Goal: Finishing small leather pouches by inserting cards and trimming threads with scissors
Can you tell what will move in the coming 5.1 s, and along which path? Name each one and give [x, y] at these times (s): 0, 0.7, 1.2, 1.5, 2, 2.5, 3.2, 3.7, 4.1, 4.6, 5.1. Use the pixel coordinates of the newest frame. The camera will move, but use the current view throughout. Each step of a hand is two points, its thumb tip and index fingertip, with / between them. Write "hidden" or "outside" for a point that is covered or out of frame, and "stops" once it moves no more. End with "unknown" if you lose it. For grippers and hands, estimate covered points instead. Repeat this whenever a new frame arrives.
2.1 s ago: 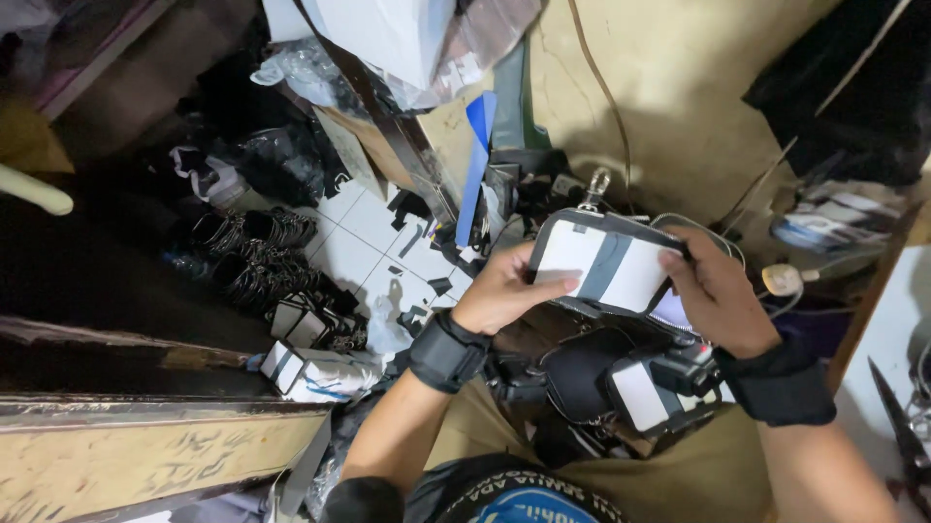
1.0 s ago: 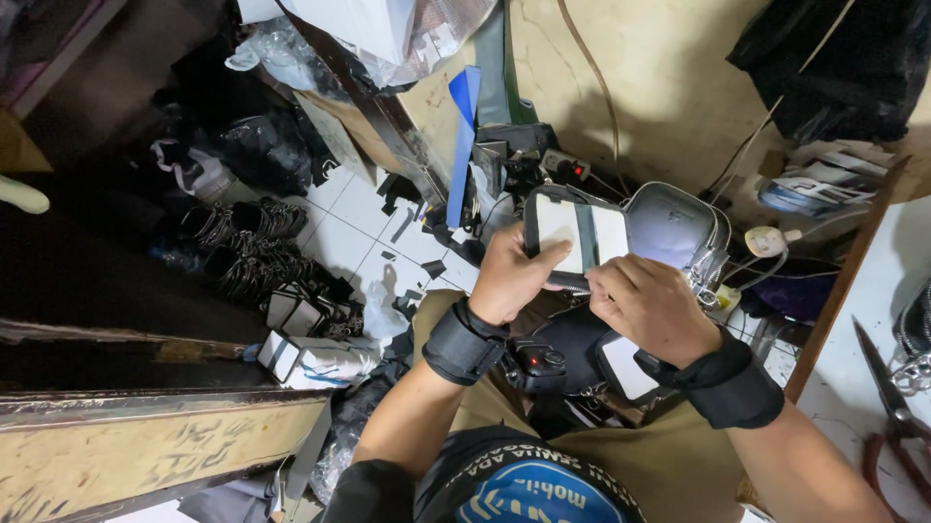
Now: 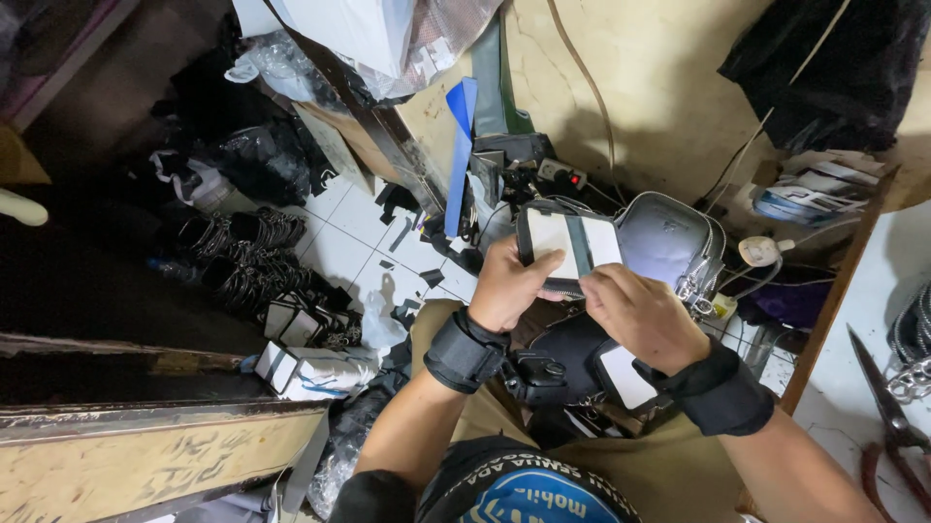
black zip pouch with white card and grey band: [572, 245] [570, 249] [567, 246] [570, 242] [577, 233] [581, 231] [593, 229] [591, 224] [592, 232] [596, 238] [589, 256]
left hand: [566, 252]/[562, 242] [564, 249]/[556, 245] [557, 243]/[551, 243] [559, 240]/[552, 242] [590, 276]/[576, 245] [586, 284]/[577, 239] [588, 277]/[583, 246] [580, 270]/[571, 237] [584, 273]/[572, 233] [586, 278]/[577, 237] [575, 272]/[564, 233]
right hand: [592, 291]/[588, 286] [611, 277]/[607, 263] [589, 301]/[586, 283] [589, 299]/[591, 282] [580, 295]/[582, 284] [599, 281]/[595, 270] [600, 281]/[597, 270] [608, 272]/[611, 262] [596, 286]/[600, 271] [608, 286]/[603, 282] [608, 288]/[613, 282]

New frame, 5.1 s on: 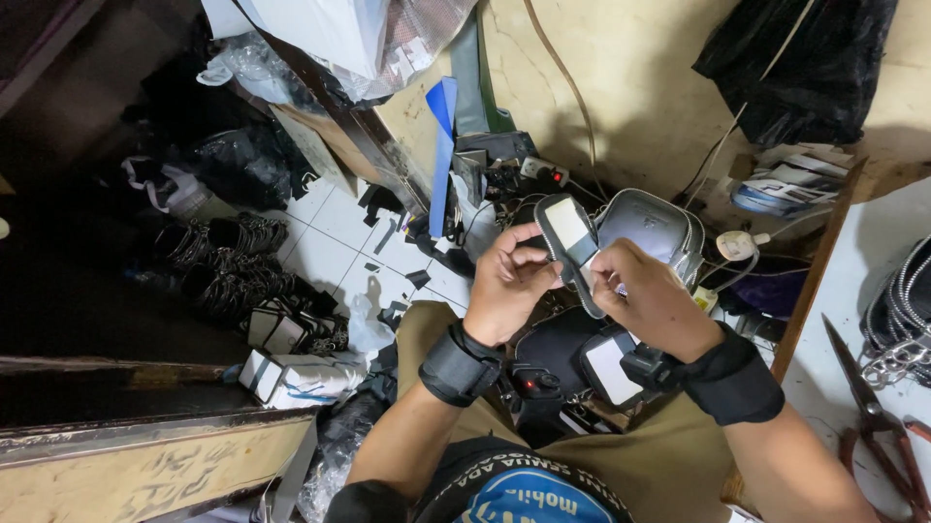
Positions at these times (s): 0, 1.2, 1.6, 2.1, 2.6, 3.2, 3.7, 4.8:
black zip pouch with white card and grey band: [573, 251] [561, 264] [558, 268] [556, 273] [543, 274] [504, 239] [539, 230] [539, 230]
left hand: [560, 268]/[547, 229] [557, 269]/[545, 231] [557, 268]/[543, 230] [555, 268]/[540, 231] [534, 256]/[518, 222] [499, 227]/[502, 210] [546, 261]/[531, 231] [571, 301]/[542, 292]
right hand: [594, 283]/[598, 277] [585, 279]/[578, 273] [584, 287]/[584, 279] [586, 277]/[589, 270] [602, 263]/[601, 254] [617, 265]/[614, 261] [620, 262]/[617, 258] [620, 250]/[621, 256]

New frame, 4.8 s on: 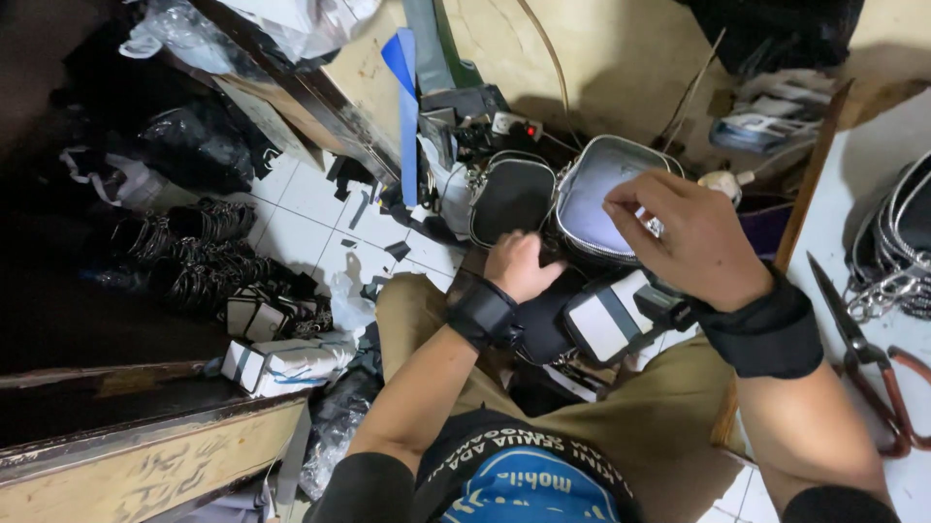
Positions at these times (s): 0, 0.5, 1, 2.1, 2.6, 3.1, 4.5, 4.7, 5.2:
black zip pouch with white card and grey band: [615, 315] [626, 314] [616, 284] [573, 246] [566, 240] [551, 249] [515, 251] stops
left hand: [563, 264]/[532, 257] [598, 318]/[581, 292] [565, 248]/[573, 224] [545, 212]/[557, 220] [551, 215]/[561, 222] [540, 225]/[551, 226] [524, 228]/[535, 229] stops
right hand: [614, 207]/[616, 213] [612, 209]/[613, 206] [622, 201]/[616, 186] [570, 227]/[568, 207] [580, 224]/[575, 218] [576, 223]/[574, 212] [560, 230]/[559, 218] [557, 230]/[554, 224] [558, 238]/[558, 222]

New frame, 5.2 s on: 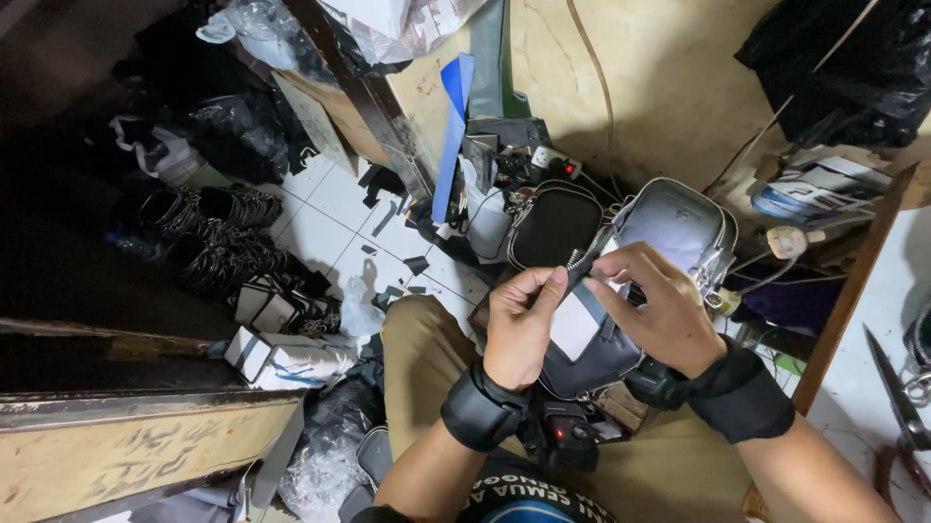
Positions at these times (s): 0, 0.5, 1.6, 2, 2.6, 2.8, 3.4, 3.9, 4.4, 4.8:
left hand: [568, 270]/[577, 275] [559, 267]/[568, 275] [557, 264]/[565, 282] stops
right hand: [594, 285]/[596, 269] [614, 278]/[615, 273] [582, 295]/[582, 290] [580, 305]/[575, 304] [577, 299]/[575, 298] [579, 302]/[577, 304] [575, 299]/[575, 298] [576, 299]/[577, 297] [584, 299]/[580, 287] [576, 293]/[570, 294]

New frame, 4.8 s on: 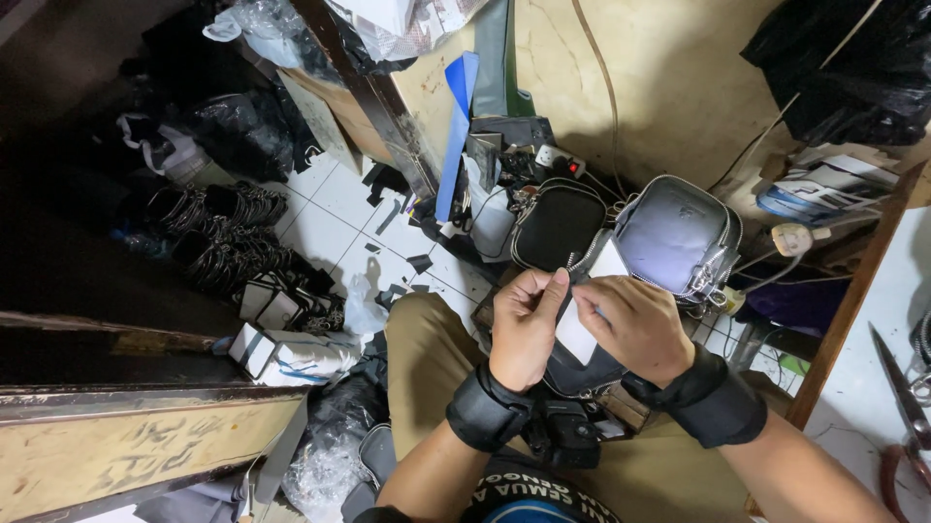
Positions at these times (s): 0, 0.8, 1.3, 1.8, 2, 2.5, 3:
black zip pouch with white card and grey band: [591, 299] [588, 297] [584, 293] [562, 258] [563, 256] [598, 311] [596, 304]
left hand: [561, 268]/[570, 286] [558, 267]/[568, 283] [555, 264]/[564, 279] [501, 258]/[513, 267] [502, 270]/[510, 273] [578, 293]/[543, 230] [573, 285]/[570, 262]
right hand: [581, 294]/[575, 295] [579, 291]/[575, 292] [572, 294]/[574, 282] [599, 271]/[638, 234] [596, 277]/[606, 245] [629, 267]/[609, 254] [604, 291]/[610, 269]

